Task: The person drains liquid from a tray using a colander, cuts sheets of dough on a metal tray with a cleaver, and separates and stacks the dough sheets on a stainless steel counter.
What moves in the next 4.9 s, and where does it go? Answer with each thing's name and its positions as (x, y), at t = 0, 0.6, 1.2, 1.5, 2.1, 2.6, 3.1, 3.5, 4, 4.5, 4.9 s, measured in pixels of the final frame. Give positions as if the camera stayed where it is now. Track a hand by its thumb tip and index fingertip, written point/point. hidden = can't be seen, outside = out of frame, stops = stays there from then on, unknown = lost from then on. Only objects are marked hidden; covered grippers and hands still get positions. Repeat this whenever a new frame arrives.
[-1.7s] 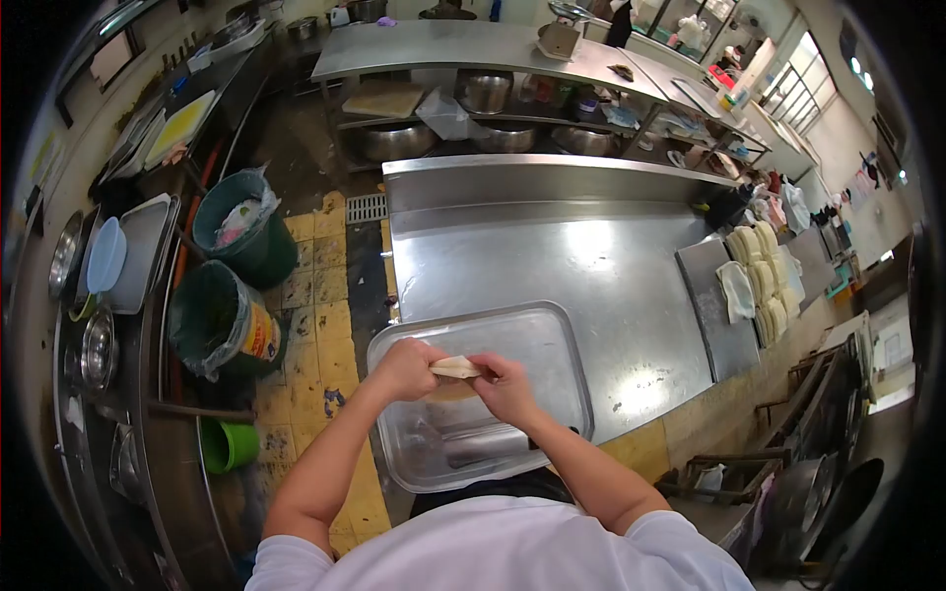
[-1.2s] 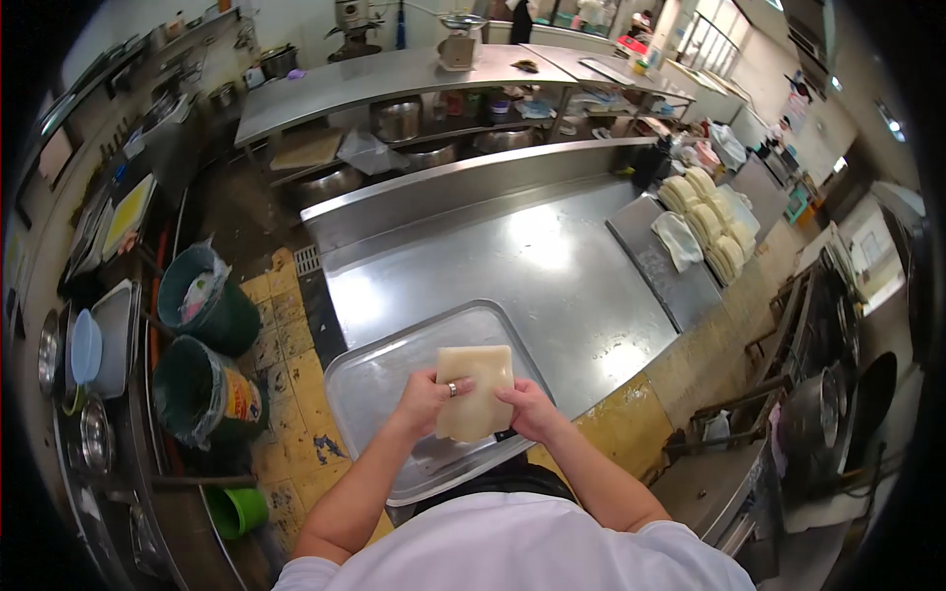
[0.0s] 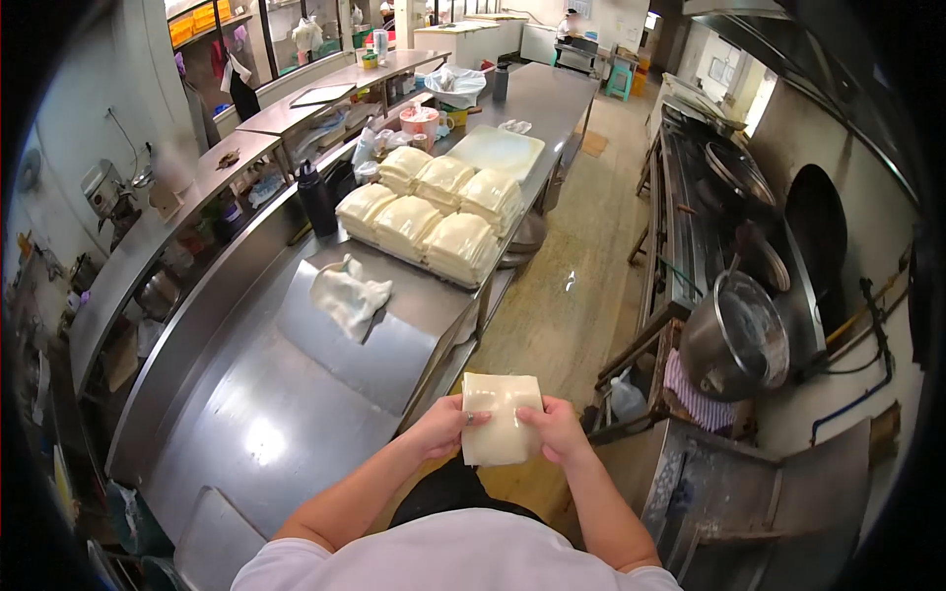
stack of pale dough sheets: (501, 418) (500, 258) (381, 206) (368, 202) (408, 234) stops
thin pale dough sheet: hidden hidden hidden hidden hidden hidden (401, 197) (396, 189) (381, 175) (366, 210) (362, 232)
left hand: (490, 413)/(496, 404) (491, 231)/(490, 228) (386, 183)/(381, 185) (366, 175)/(360, 178) (394, 204)/(381, 211) (393, 206)/(386, 213) (387, 206)/(386, 212) (385, 200)/(385, 206) (356, 186)/(365, 181) (358, 205)/(355, 207) (355, 230)/(348, 231)
right hand: (518, 411)/(513, 404) (510, 221)/(504, 221) (397, 171)/(390, 176) (378, 167)/(371, 171) (410, 195)/(405, 193) (413, 197)/(417, 198) (401, 180)/(406, 180) (386, 168)/(390, 170) (379, 149)/(383, 152) (390, 186)/(387, 187) (381, 211)/(383, 206)

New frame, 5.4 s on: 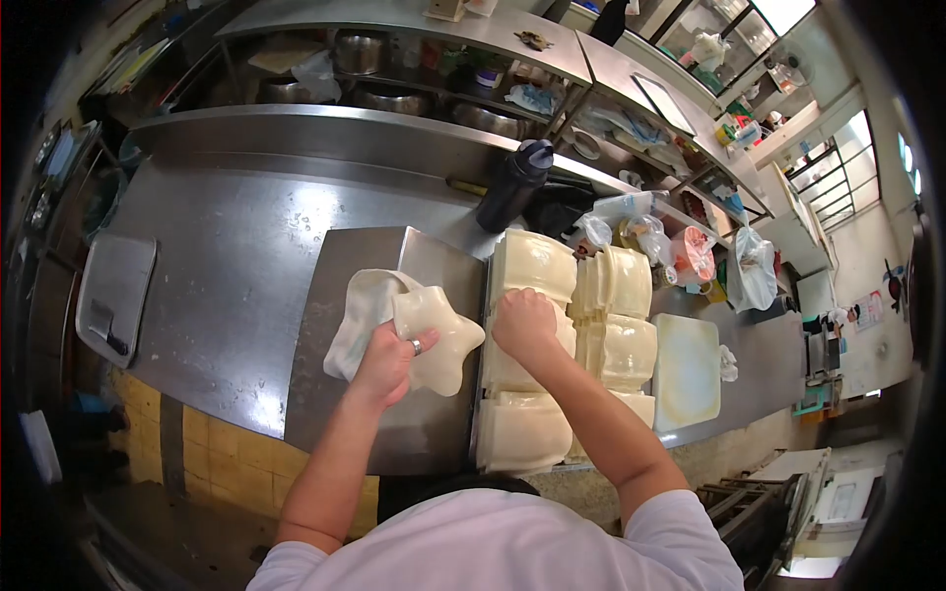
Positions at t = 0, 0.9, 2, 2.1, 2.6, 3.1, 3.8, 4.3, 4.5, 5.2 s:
right hand: (508, 320)/(514, 313) (518, 316)/(521, 308) (513, 311)/(519, 301) (514, 310)/(520, 301) (519, 306)/(523, 300) (529, 304)/(531, 291) (516, 314)/(521, 298) (513, 354)/(535, 324) (512, 354)/(538, 322) (515, 345)/(526, 319)

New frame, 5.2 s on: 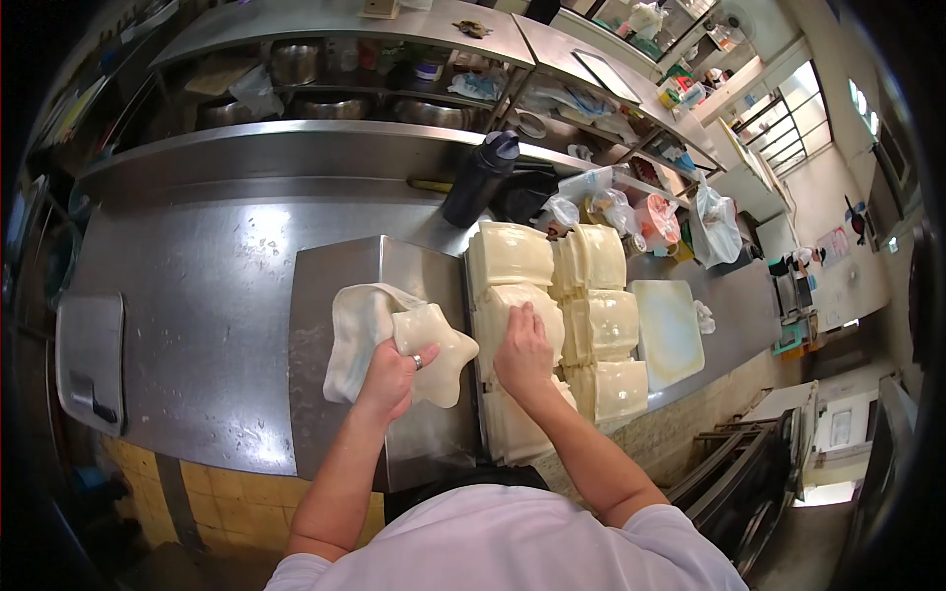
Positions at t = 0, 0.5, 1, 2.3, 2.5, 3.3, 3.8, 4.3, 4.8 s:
thin pale dough sheet: (433, 353) (433, 351) (436, 352) (442, 352) (447, 351) (460, 359) (472, 362) (481, 374) (489, 383)
thin pale dough sheet: hidden hidden hidden hidden hidden (528, 337) (532, 330) (543, 315) (551, 291)
left hand: (436, 346)/(436, 329) (435, 345)/(436, 328) (437, 347)/(439, 330) (447, 344)/(448, 329) (450, 345)/(453, 330) (463, 351)/(463, 333) (475, 353)/(474, 337) (481, 369)/(477, 352) (488, 375)/(482, 358)
right hand: (510, 336)/(517, 310) (513, 349)/(515, 343) (513, 350)/(520, 344) (536, 356)/(534, 337) (535, 353)/(531, 336) (544, 346)/(537, 343) (546, 337)/(542, 332) (557, 299)/(555, 307) (567, 254)/(565, 261)

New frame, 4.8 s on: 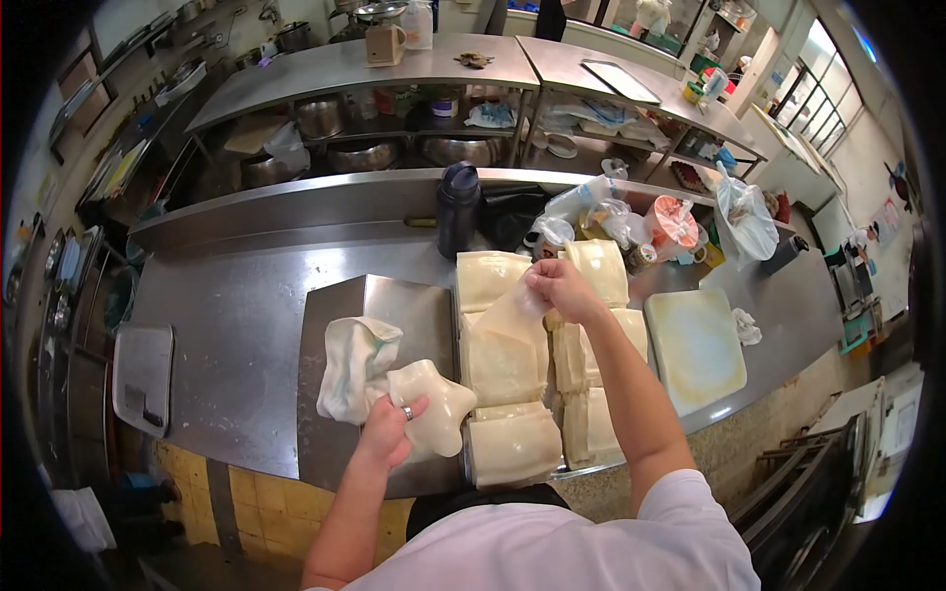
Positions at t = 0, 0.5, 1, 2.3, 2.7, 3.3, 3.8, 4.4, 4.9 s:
thin pale dough sheet: (430, 405) (432, 407) (433, 401) (488, 407) (555, 402) (613, 336) stops
thin pale dough sheet: (511, 315) (512, 309) (506, 312) (636, 325) (699, 361) (734, 380) (684, 378) (627, 411) (633, 382)
left hand: (426, 397)/(429, 382) (427, 398)/(431, 385) (429, 395)/(434, 381) (487, 401)/(499, 389) (568, 395)/(572, 383) (641, 350)/(636, 325) (655, 345)/(684, 368) (621, 376)/(647, 388) (621, 375)/(622, 369)
right hand: (526, 275)/(525, 283) (524, 277)/(524, 282) (520, 308)/(524, 305) (659, 299)/(658, 291) (716, 341)/(716, 333) (738, 373)/(737, 367) (677, 416)/(679, 408) (650, 381)/(648, 382) (656, 355)/(657, 358)

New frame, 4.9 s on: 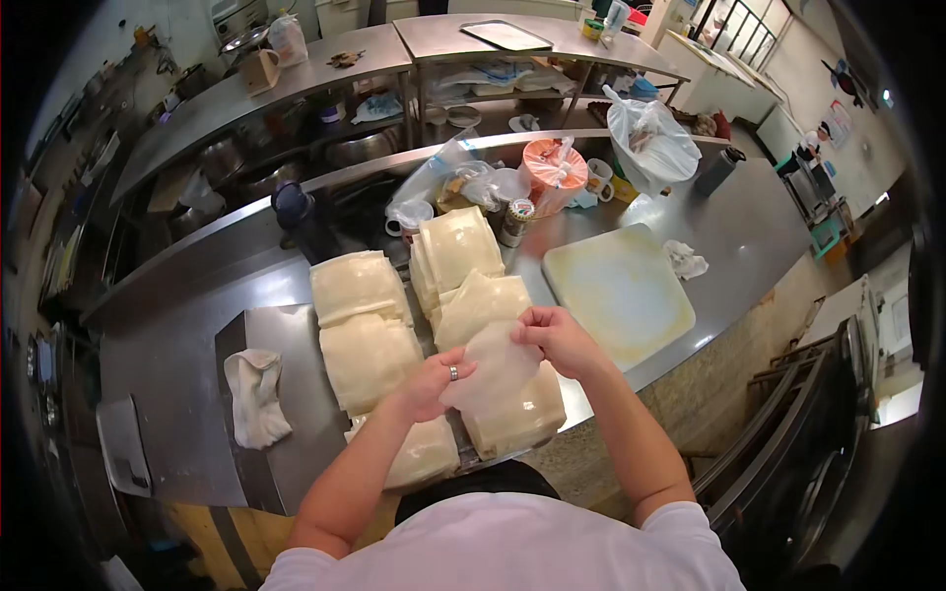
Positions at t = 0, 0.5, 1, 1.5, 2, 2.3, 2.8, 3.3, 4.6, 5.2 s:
thin pale dough sheet: (494, 368) (486, 317) stops
left hand: (474, 363)/(486, 353) (474, 318)/(472, 292) (468, 340)/(441, 324) (469, 347)/(425, 319) (468, 343)/(429, 318) (469, 352)/(439, 329) (454, 350)/(434, 332) (451, 345)/(438, 329) (441, 335)/(432, 331) (427, 308)/(423, 298)
right hand: (513, 333)/(517, 335) (508, 290)/(511, 294) (513, 295)/(516, 287) (515, 298)/(521, 279) (507, 329)/(527, 317) (507, 327)/(528, 312) (522, 301)/(542, 292) (519, 299)/(534, 280) (538, 316)/(549, 306) (499, 261)/(512, 250)

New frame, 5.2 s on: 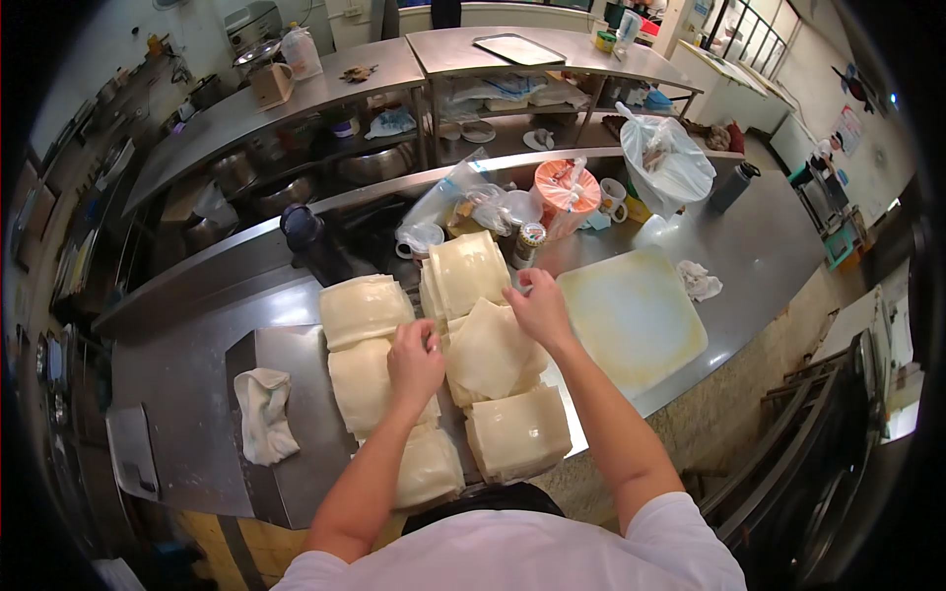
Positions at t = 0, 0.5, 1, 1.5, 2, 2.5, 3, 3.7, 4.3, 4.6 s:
stack of pale dough sheets: (470, 270) (467, 271) (466, 264) (457, 260) (405, 262) (373, 405) (364, 385) (362, 387) (358, 385) (345, 385)
left hand: (434, 337)/(431, 326) (446, 268)/(436, 275) (443, 254)/(441, 260) (427, 240)/(443, 236) (380, 240)/(396, 228) (358, 409)/(357, 390) (341, 386)/(329, 375) (346, 393)/(329, 387) (342, 396)/(329, 389) (331, 390)/(319, 370)
right hand: (508, 290)/(521, 278) (488, 259)/(498, 258) (477, 244)/(485, 249) (472, 216)/(477, 219) (442, 231)/(418, 244) (390, 393)/(382, 379) (377, 366)/(380, 358) (375, 367)/(388, 369) (349, 359)/(348, 354) (347, 376)/(342, 365)

